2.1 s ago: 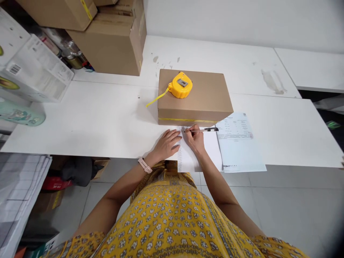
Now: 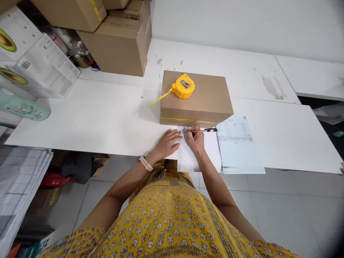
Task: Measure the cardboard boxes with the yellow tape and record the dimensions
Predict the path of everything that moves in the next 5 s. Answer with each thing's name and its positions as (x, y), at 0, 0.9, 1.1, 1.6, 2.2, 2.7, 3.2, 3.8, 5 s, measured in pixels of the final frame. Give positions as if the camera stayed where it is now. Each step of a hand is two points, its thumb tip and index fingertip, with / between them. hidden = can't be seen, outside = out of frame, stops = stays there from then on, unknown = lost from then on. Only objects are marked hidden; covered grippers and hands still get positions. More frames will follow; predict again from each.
black and clear pen: (202, 130) (206, 132) (206, 128) (203, 126) (202, 127) (202, 126) (201, 127) (202, 127) (202, 145)
left hand: (178, 144)/(182, 139) (178, 144)/(182, 139) (178, 144)/(182, 139) (178, 143)/(182, 139) (178, 143)/(182, 139) (178, 143)/(182, 139) (178, 144)/(182, 139) (178, 143)/(182, 139) (176, 134)/(179, 132)
right hand: (188, 130)/(190, 132) (189, 128)/(190, 131) (189, 128)/(192, 131) (188, 129)/(191, 131) (188, 129)/(191, 131) (188, 130)/(191, 131) (188, 129)/(191, 131) (188, 129)/(191, 131) (211, 142)/(207, 131)

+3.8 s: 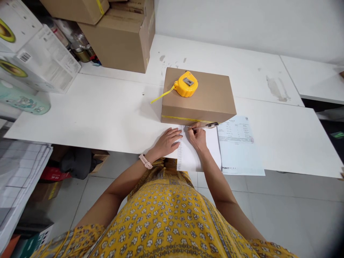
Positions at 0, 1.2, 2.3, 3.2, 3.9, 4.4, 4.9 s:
yellow tape measure: (187, 84) (187, 84) (192, 169) (139, 86) (150, 78) (149, 78) (148, 92)
black and clear pen: (203, 127) (202, 145) stops
left hand: (178, 142)/(183, 138) (176, 132)/(180, 131) (188, 170)/(190, 160) (142, 74)/(142, 83) (156, 69)/(155, 77) (155, 67)/(155, 78) (160, 99)/(160, 96)
right hand: (189, 128)/(192, 130) (212, 142)/(208, 131) (200, 158)/(190, 162) (243, 88)/(243, 98) (228, 88)/(224, 97) (228, 88)/(226, 99) (245, 75)/(240, 87)

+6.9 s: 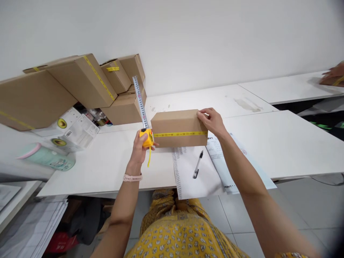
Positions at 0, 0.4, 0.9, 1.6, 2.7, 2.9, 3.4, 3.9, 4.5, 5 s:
yellow tape measure: (146, 138) (175, 153) (181, 161) (176, 160) (178, 164) (179, 164) (164, 169) (172, 191) (167, 167) (172, 114)
brown cardboard box with yellow tape: (179, 128) (178, 118) (177, 117) (177, 116) (177, 117) (177, 117) (178, 126) stops
left hand: (149, 135)/(148, 131) (179, 151)/(176, 145) (185, 158)/(182, 152) (181, 160)/(178, 152) (184, 166)/(178, 156) (184, 167)/(179, 156) (167, 172)/(165, 159) (178, 204)/(176, 180) (175, 175)/(165, 156) (175, 119)/(172, 109)
right hand: (197, 112)/(197, 113) (191, 100)/(188, 104) (185, 102)/(177, 100) (185, 103)/(178, 100) (186, 106)/(178, 101) (186, 106)/(179, 101) (181, 121)/(182, 115) (205, 121)/(198, 118) (192, 159)/(192, 158) (199, 160)/(198, 155)

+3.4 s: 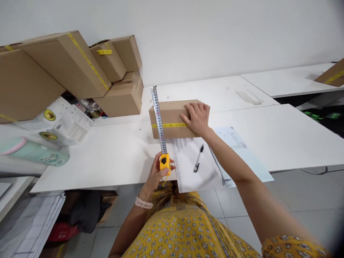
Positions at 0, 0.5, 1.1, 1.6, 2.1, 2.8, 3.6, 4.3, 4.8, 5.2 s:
yellow tape measure: (164, 165) (174, 187) (168, 162) (173, 106) (172, 111) stops
black and clear pen: (198, 158) (198, 158) (198, 158) (201, 159) (215, 158) (196, 149) (197, 146) stops
left hand: (168, 168)/(166, 154) (179, 199)/(177, 175) (176, 171)/(166, 152) (175, 112)/(173, 101) (180, 159)/(181, 152) (184, 168)/(184, 157) stops
right hand: (182, 115)/(184, 108) (210, 115)/(201, 111) (193, 154)/(193, 153) (199, 154)/(198, 149) (203, 152)/(201, 154) (181, 146)/(185, 147) stops

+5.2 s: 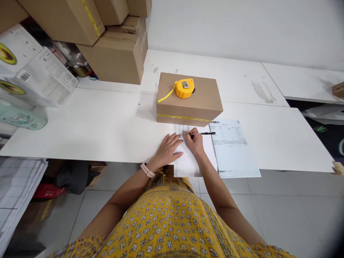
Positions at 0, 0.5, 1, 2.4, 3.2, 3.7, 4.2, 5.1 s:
yellow tape measure: (184, 88) (184, 88) (184, 88) (184, 88) (184, 88) (184, 88) (185, 87) (164, 82)
black and clear pen: (201, 133) (203, 133) (202, 132) (202, 132) (208, 134) (202, 146) (205, 147) (205, 147)
left hand: (182, 153)/(183, 142) (182, 152)/(183, 142) (182, 152)/(183, 142) (181, 153)/(183, 142) (181, 152)/(183, 142) (178, 140)/(181, 135) (188, 97)/(186, 78) (167, 77)/(163, 74)
right hand: (186, 133)/(189, 136) (187, 132)/(190, 135) (187, 132)/(190, 135) (188, 132)/(191, 135) (190, 132)/(193, 135) (211, 142)/(206, 132) (210, 140)/(205, 133) (248, 84)/(239, 99)

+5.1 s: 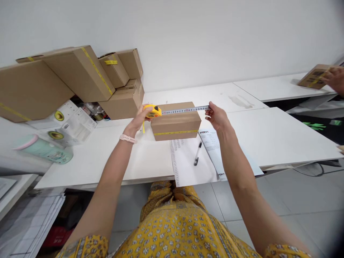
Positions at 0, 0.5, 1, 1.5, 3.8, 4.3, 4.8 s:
yellow tape measure: (152, 111) (140, 114) (142, 113) (143, 114) (182, 144) (149, 139) (144, 123)
right hand: (207, 101)/(207, 111) (197, 108)/(198, 113) (193, 108)/(194, 115) (193, 108)/(190, 113) (176, 99)/(175, 100) (204, 115)/(199, 116) (191, 104)/(194, 98)

